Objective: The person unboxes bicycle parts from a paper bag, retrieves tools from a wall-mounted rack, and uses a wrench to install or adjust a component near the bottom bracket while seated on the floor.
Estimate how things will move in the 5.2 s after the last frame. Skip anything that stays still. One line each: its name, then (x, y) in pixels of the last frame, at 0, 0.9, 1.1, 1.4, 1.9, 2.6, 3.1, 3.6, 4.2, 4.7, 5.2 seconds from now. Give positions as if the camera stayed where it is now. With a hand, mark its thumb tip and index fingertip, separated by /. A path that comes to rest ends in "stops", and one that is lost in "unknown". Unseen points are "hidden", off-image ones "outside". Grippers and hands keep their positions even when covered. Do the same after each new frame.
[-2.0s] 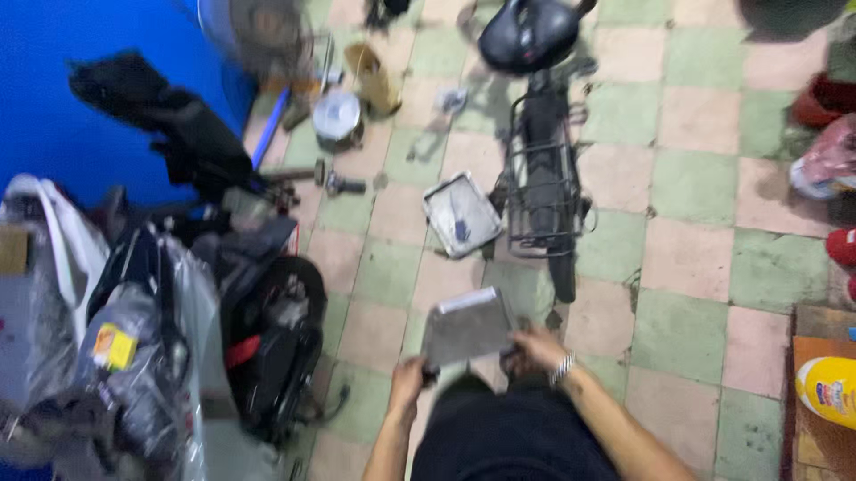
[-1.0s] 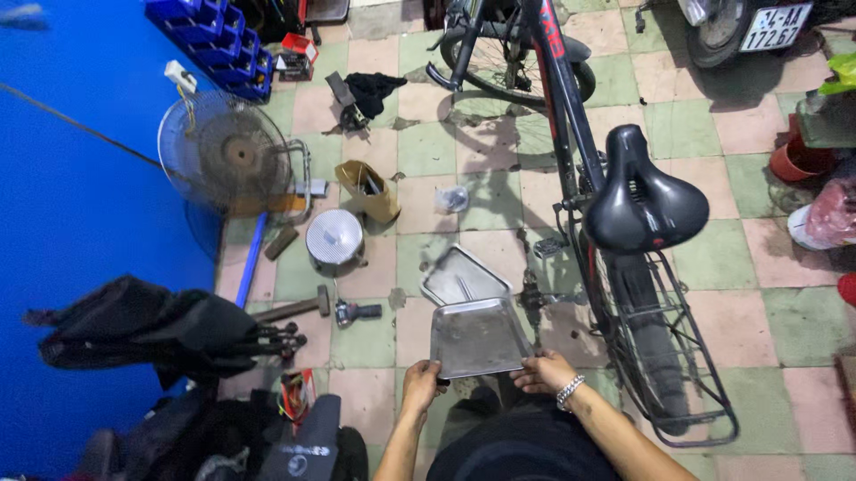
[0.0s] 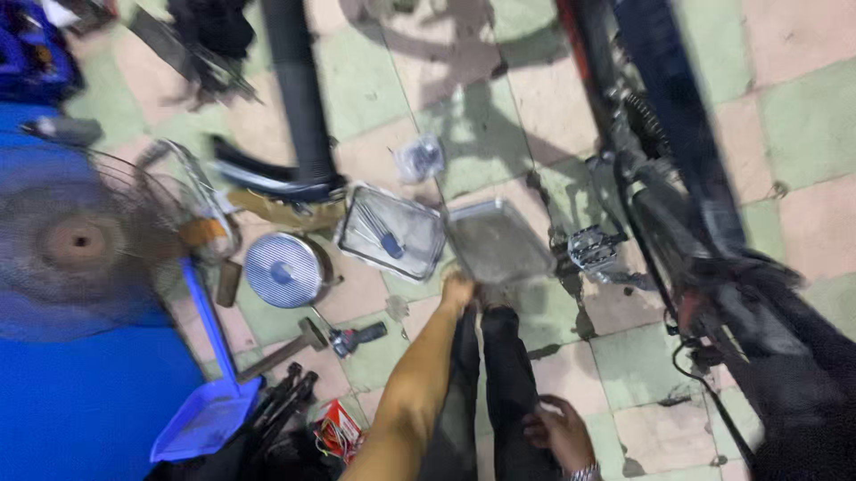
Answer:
small metal tray: (498, 240) (451, 197) stops
round metal stool: (284, 270) (284, 270) (284, 270) (284, 270) (284, 270) (249, 300) (367, 272) (404, 300) (395, 294) (378, 276) (378, 276)
left hand: (475, 281)/(472, 276) (400, 320)/(398, 318) (374, 337)/(381, 333) (383, 359)/(387, 356) (363, 339)/(358, 338) (267, 278)/(267, 274) (379, 290)/(369, 271) (454, 286)/(452, 269) (470, 251)/(471, 245) (399, 170)/(405, 152) (390, 157)/(393, 148)
right hand: (540, 412)/(539, 402) (493, 361)/(493, 350) (490, 362)/(487, 350) (485, 356)/(483, 345) (472, 320)/(471, 307) (420, 331)/(422, 325) (433, 321)/(437, 316) (425, 311)/(447, 297) (430, 244)/(440, 242) (434, 208)/(454, 190) (447, 172)/(462, 152)

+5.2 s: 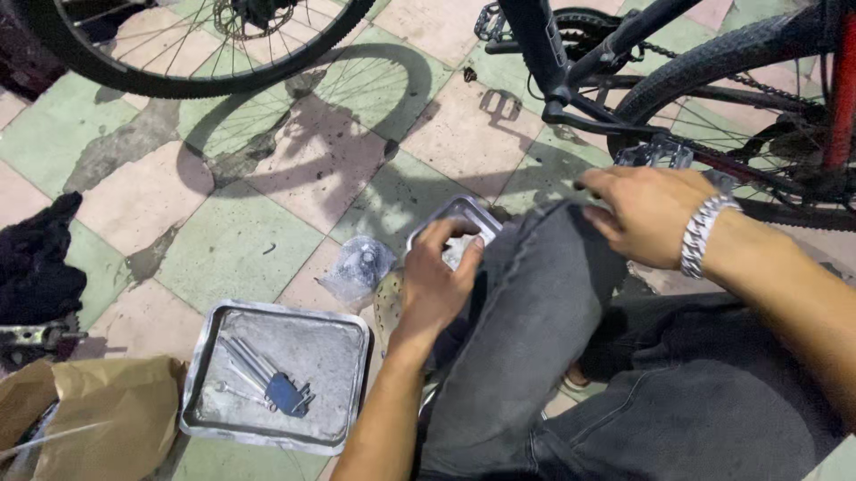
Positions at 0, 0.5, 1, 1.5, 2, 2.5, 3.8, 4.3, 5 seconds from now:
small metal tray: (457, 230) (457, 230) (457, 230) (457, 230) (457, 230) (457, 230) (460, 258) (591, 258) (591, 258)
large metal tray: (277, 377) (277, 377) (277, 377) (277, 377) (277, 377) (277, 377) (277, 377) (206, 367) (421, 201)
small clear plastic bag of parts: (358, 267) (358, 267) (358, 267) (358, 267) (358, 267) (358, 267) (360, 223) (576, 178) (576, 178)
left hand: (479, 240)/(472, 228) (522, 180)/(515, 170) (557, 191)/(557, 181) (566, 156)/(595, 117) (600, 75)/(630, 68) (652, 111)/(652, 92) (365, 246)/(341, 221) (225, 434)/(208, 458) (353, 250)/(348, 228)
right hand: (587, 216)/(582, 183) (640, 290)/(617, 251) (645, 264)/(638, 216) (595, 228)/(609, 184) (541, 245)/(545, 212) (634, 291)/(623, 255) (405, 287)/(416, 268) (353, 342)/(338, 315) (491, 285)/(508, 272)

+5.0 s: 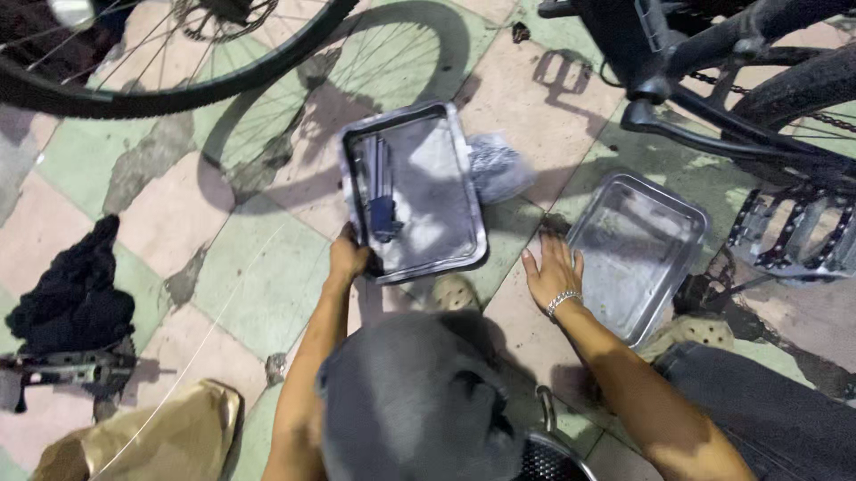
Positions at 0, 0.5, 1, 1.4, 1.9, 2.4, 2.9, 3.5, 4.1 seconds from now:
large metal tray: (413, 191) (474, 156) (499, 128) (754, 79) outside stops
short silver wrench: hidden hidden hidden hidden hidden (668, 210) outside outside outside
left hand: (364, 247)/(353, 223) (386, 225)/(368, 220) (359, 249)/(347, 244) (381, 221)/(369, 215) (428, 201)/(417, 195) (672, 173)/(651, 161) outside outside outside
right hand: (524, 256)/(543, 233) (508, 241)/(517, 245) (522, 224)/(538, 226) (652, 203)/(651, 178) (769, 286)/(764, 252) (814, 248)/(829, 177) outside/(852, 172) outside outside/(845, 134)

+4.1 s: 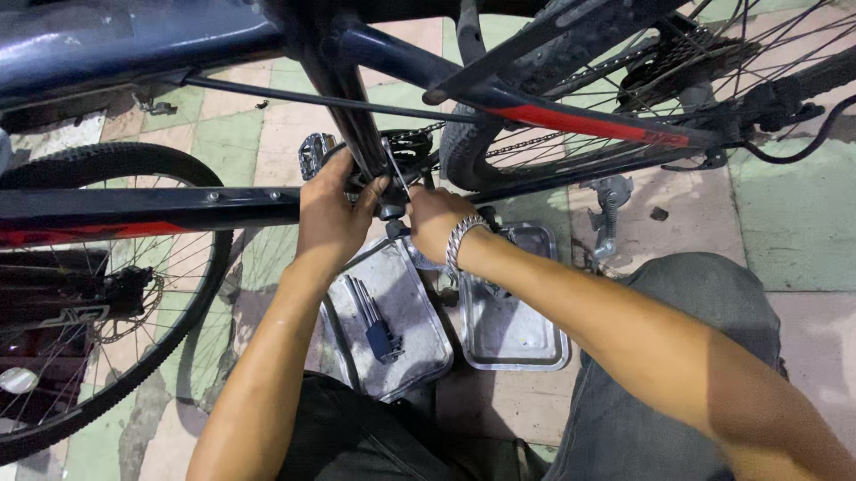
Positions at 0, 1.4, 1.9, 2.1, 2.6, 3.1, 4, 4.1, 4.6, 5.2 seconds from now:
short silver wrench: (396, 171) (399, 154) (368, 135) (379, 144) (402, 240) (371, 340) (336, 453) (336, 453) (336, 453) hidden
left hand: (384, 179)/(365, 148) (371, 202)/(354, 161) (369, 206)/(350, 166) (370, 210)/(355, 169) (364, 210)/(340, 181) (422, 367)/(418, 369) (375, 381)/(376, 377) (392, 395)/(391, 390) outside outside
right hand: (415, 216)/(421, 210) (400, 148)/(399, 149) (377, 133)/(379, 139) (384, 152)/(388, 154) (405, 231)/(409, 215) (458, 341)/(455, 313) (421, 349)/(418, 342) (433, 375)/(429, 368) outside outside

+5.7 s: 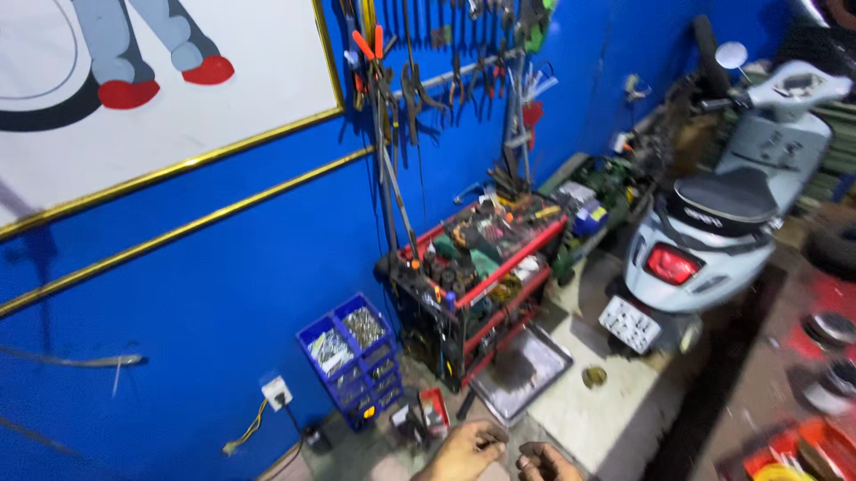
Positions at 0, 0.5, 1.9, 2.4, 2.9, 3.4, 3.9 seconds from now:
silver combination wrench: hidden hidden (454, 464) outside outside outside outside
left hand: (503, 451)/(504, 444) (415, 55)/(419, 47) outside outside outside outside outside
right hand: (519, 455)/(521, 445) (488, 309)/(487, 311) (453, 446)/(467, 457) outside outside outside outside

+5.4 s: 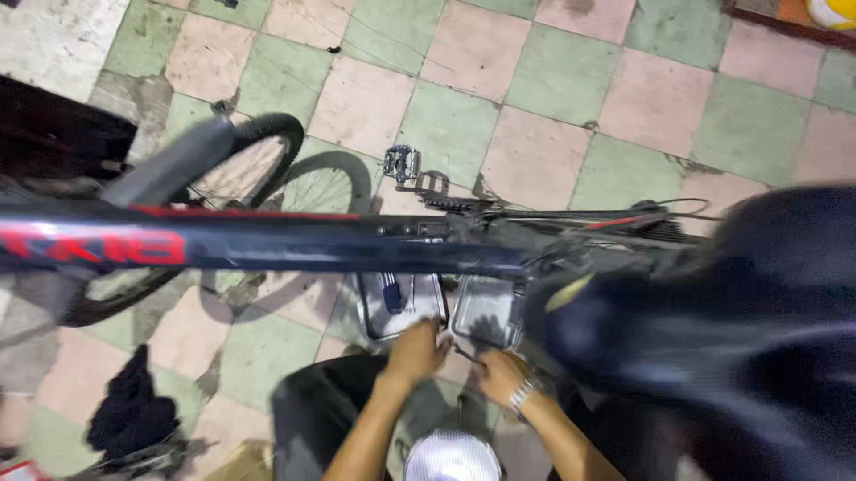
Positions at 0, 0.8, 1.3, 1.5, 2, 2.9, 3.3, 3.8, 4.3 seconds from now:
silver combination wrench: (467, 355) (451, 256) (435, 240) (432, 239) (450, 230) (445, 233) (442, 235) (431, 234) (431, 240)
left hand: (452, 340)/(443, 325) (416, 248)/(414, 207) (415, 253)/(408, 217) (418, 251)/(406, 215) (424, 249)/(417, 209) (427, 246)/(421, 209) (423, 251)/(417, 220) stops
right hand: (482, 367)/(485, 371) (450, 276)/(458, 275) (441, 259)/(443, 258) (438, 256)/(442, 259) (459, 239)/(463, 244) (448, 204)/(460, 205) (447, 250)/(451, 253) (427, 255)/(434, 255) (430, 266)/(435, 264)

